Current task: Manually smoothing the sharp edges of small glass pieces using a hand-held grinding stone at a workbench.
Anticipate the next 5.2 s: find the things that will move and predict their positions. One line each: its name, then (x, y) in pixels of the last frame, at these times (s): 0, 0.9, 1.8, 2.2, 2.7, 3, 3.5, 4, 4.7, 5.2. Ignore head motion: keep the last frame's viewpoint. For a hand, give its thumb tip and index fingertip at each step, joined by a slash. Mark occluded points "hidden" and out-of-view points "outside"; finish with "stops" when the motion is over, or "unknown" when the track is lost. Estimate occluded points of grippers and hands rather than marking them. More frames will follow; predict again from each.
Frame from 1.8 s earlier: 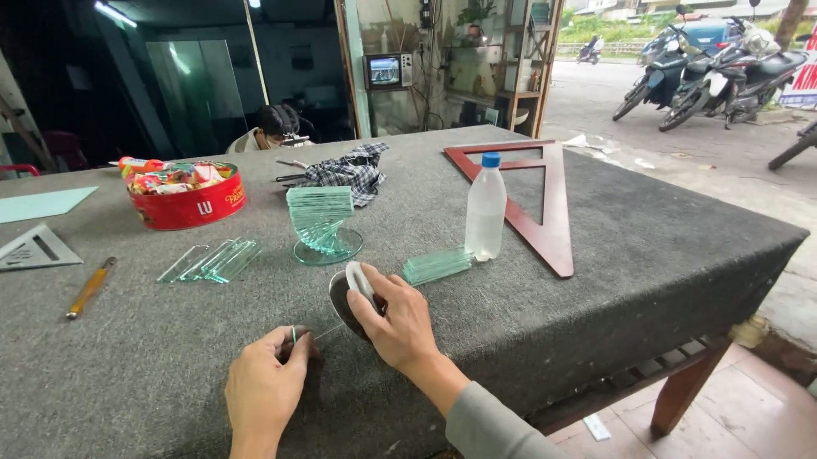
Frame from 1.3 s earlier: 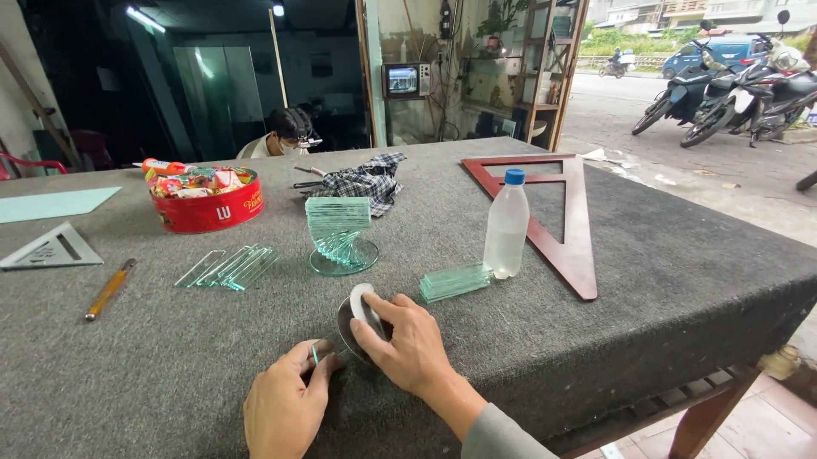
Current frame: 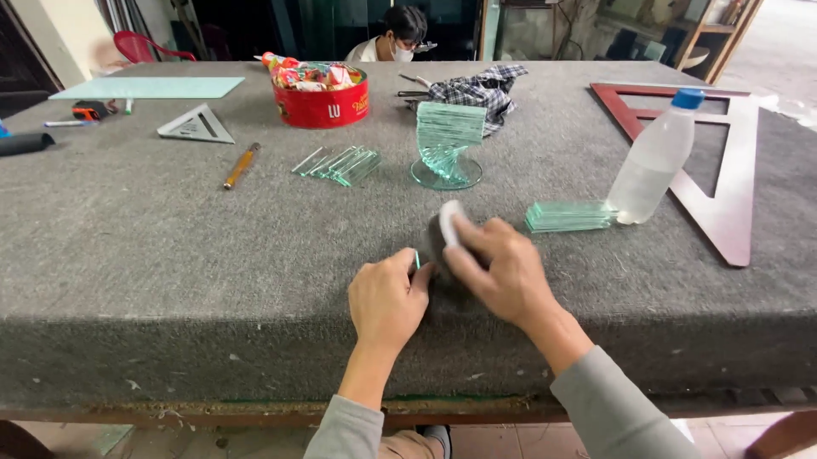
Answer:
round grinding disc with white backing: (451, 242) (436, 256) (457, 239) (460, 238) (480, 239) (485, 232) (481, 233) (471, 229) (465, 265) (458, 284)
small clear glass strip: (420, 260) hidden (422, 267) (424, 259) (435, 264) (441, 253) (440, 258) (431, 255) (435, 275) (432, 280)
right hand: (448, 260)/(454, 229) (449, 261)/(453, 229) (463, 252)/(465, 234) (465, 249)/(465, 225) (478, 244)/(484, 228) (467, 248)/(475, 229) (461, 256)/(469, 227) (465, 253)/(476, 229) (477, 271)/(477, 249) (476, 292)/(477, 264)

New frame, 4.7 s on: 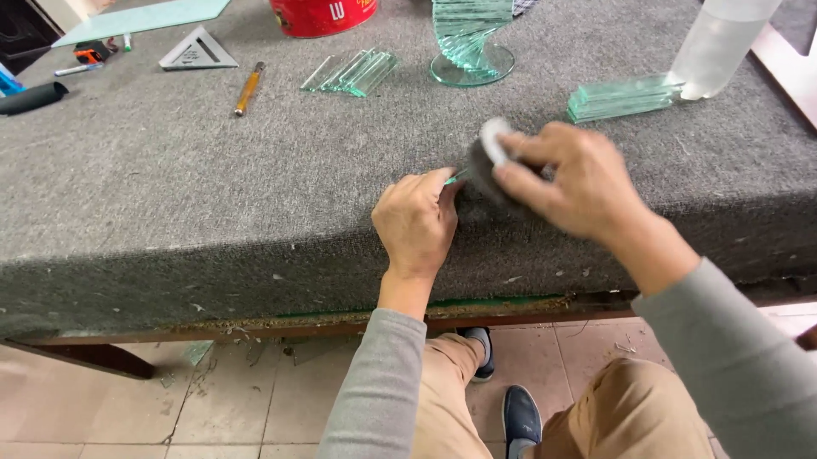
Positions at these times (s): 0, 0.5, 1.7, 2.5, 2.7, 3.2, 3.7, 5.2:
round grinding disc with white backing: (493, 159) (486, 181) (509, 140) (503, 194) (518, 149) (506, 141) (494, 180) (542, 156)
small clear glass strip: (460, 176) (457, 181) (464, 168) (463, 185) (467, 172) (459, 169) (458, 177) (463, 148)
left hand: (453, 176)/(452, 177) (456, 179)/(452, 177) (447, 177)/(446, 187) (458, 182)/(459, 176) (456, 176)/(453, 176) (455, 176)/(451, 181) (453, 176)/(453, 175) (440, 160)/(444, 152)
right hand: (506, 164)/(505, 140) (506, 187)/(507, 157) (512, 160)/(514, 138) (514, 187)/(508, 148) (515, 166)/(520, 135) (508, 161)/(517, 150) (512, 183)/(514, 150) (545, 144)/(563, 112)

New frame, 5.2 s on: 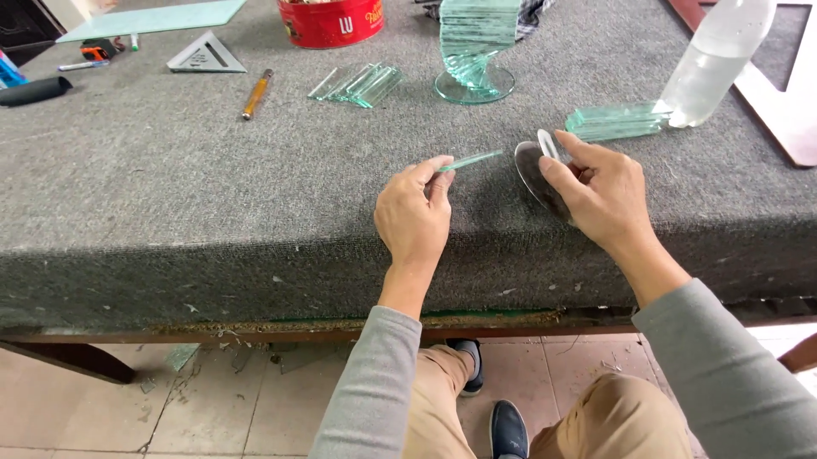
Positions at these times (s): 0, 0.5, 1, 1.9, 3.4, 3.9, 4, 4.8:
round grinding disc with white backing: (541, 172) (464, 157) (500, 139) (472, 157) (496, 152) (483, 158) (466, 160) (485, 149)
small clear glass strip: (467, 161) (463, 164) (458, 168) (443, 178) (436, 188) (440, 179) (437, 182) (445, 170)
left hand: (445, 172)/(448, 164) (445, 178)/(448, 179) (446, 180)/(445, 182) (448, 182)/(445, 188) (434, 186)/(421, 180) (447, 182)/(436, 180) stops
right hand: (545, 161)/(562, 132) (473, 174)/(476, 132) (493, 153)/(501, 127) (477, 175)/(474, 141) (477, 181)/(480, 142) (479, 172)/(487, 153) (479, 176)/(483, 148) (484, 181)/(486, 146)

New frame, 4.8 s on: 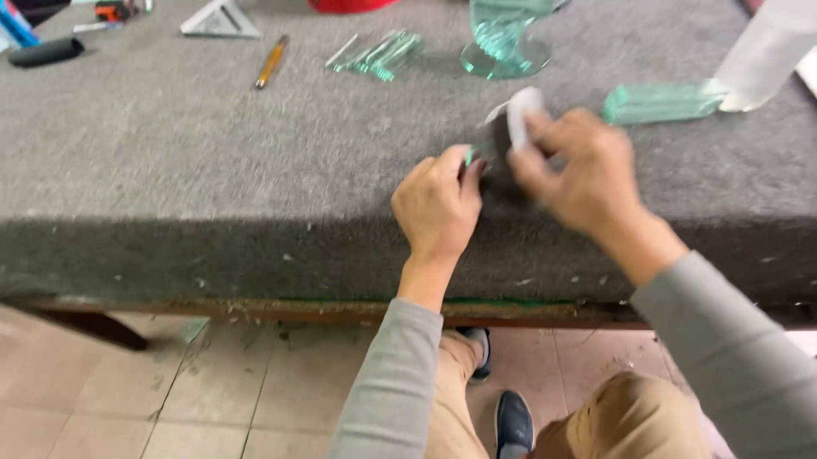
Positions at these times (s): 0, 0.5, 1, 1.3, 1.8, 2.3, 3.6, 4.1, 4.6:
round grinding disc with white backing: (517, 133) (520, 169) (545, 140) (542, 149) (554, 148) (516, 175) (585, 129) (572, 78) (577, 81)
small clear glass strip: (472, 154) (476, 175) (497, 164) (494, 168) (503, 167) (477, 179) hidden (521, 103) (530, 94)
left hand: (479, 171)/(466, 167) (481, 173)/(482, 169) (476, 182)/(475, 182) (474, 183)/(476, 180) (481, 176)/(479, 175) (485, 171)/(468, 195) (500, 118)/(507, 112) (520, 121)/(527, 134) (531, 122)/(532, 133)
right hand: (513, 167)/(518, 129) (546, 176)/(537, 141) (548, 168)/(548, 137) (545, 171)/(544, 137) (560, 162)/(558, 136) (538, 197)/(531, 155) (589, 145)/(608, 101) (551, 112)/(574, 67) (550, 129)/(573, 79)

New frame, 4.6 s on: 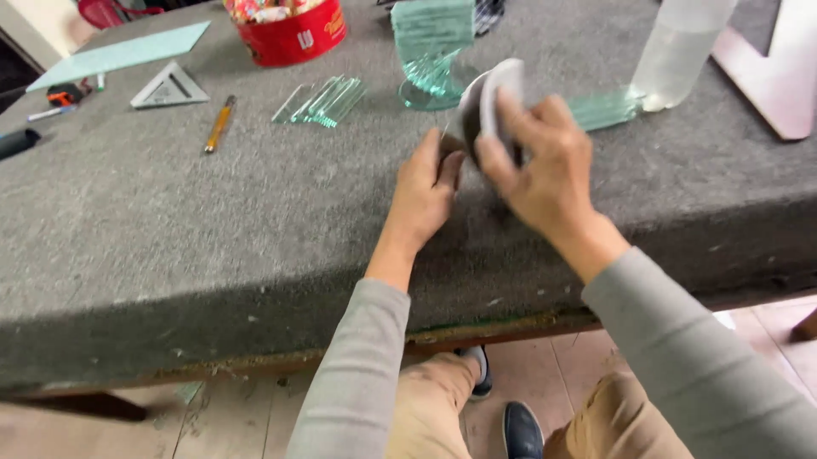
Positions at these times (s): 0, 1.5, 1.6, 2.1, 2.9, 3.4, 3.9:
round grinding disc with white backing: (492, 115) (511, 126) (506, 124) (471, 136) (470, 151) (509, 128) (504, 133)
small clear glass strip: (451, 133) (438, 132) (430, 148) hidden hidden (449, 147) (429, 167)
left hand: (456, 159)/(462, 167) (439, 149)/(445, 142) (448, 151)/(437, 157) (456, 165)/(443, 167) (456, 167)/(444, 174) (454, 154)/(439, 167) (422, 171)/(417, 169)
right hand: (476, 162)/(488, 114) (505, 131)/(530, 84) (499, 137)/(522, 87) (472, 161)/(481, 113) (476, 169)/(484, 116) (503, 130)/(523, 89) (503, 134)/(523, 93)

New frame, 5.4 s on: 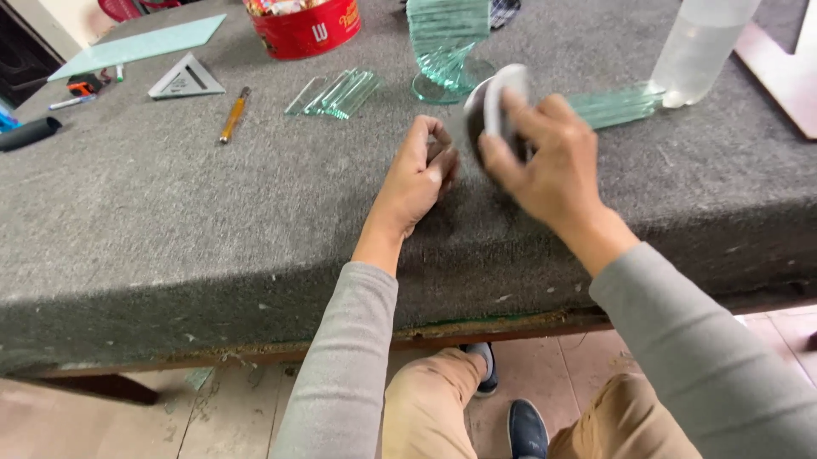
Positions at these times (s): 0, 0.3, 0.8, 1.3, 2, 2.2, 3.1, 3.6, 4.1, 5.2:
round grinding disc with white backing: (495, 121) (481, 133) (502, 123) (494, 126) (513, 124) (494, 121) (485, 133) (734, 107) (737, 121) hidden
small clear glass strip: (449, 143) (444, 154) (449, 149) (449, 157) hidden hidden hidden (445, 135) (607, 100) hidden
left hand: (449, 152)/(452, 148) (453, 152)/(453, 149) (454, 157)/(454, 155) (458, 159)/(455, 155) (449, 140)/(445, 160) (449, 149)/(446, 158) (440, 157)/(432, 168) (453, 155)/(437, 138) (607, 112)/(604, 85) (347, 117)/(330, 102)
right hand: (480, 156)/(491, 109) (487, 154)/(495, 109) (487, 151)/(497, 110) (488, 147)/(504, 102) (514, 130)/(529, 89) (489, 148)/(502, 103) (476, 160)/(490, 112) (740, 115)/(753, 78) (768, 117)/(785, 80) unknown

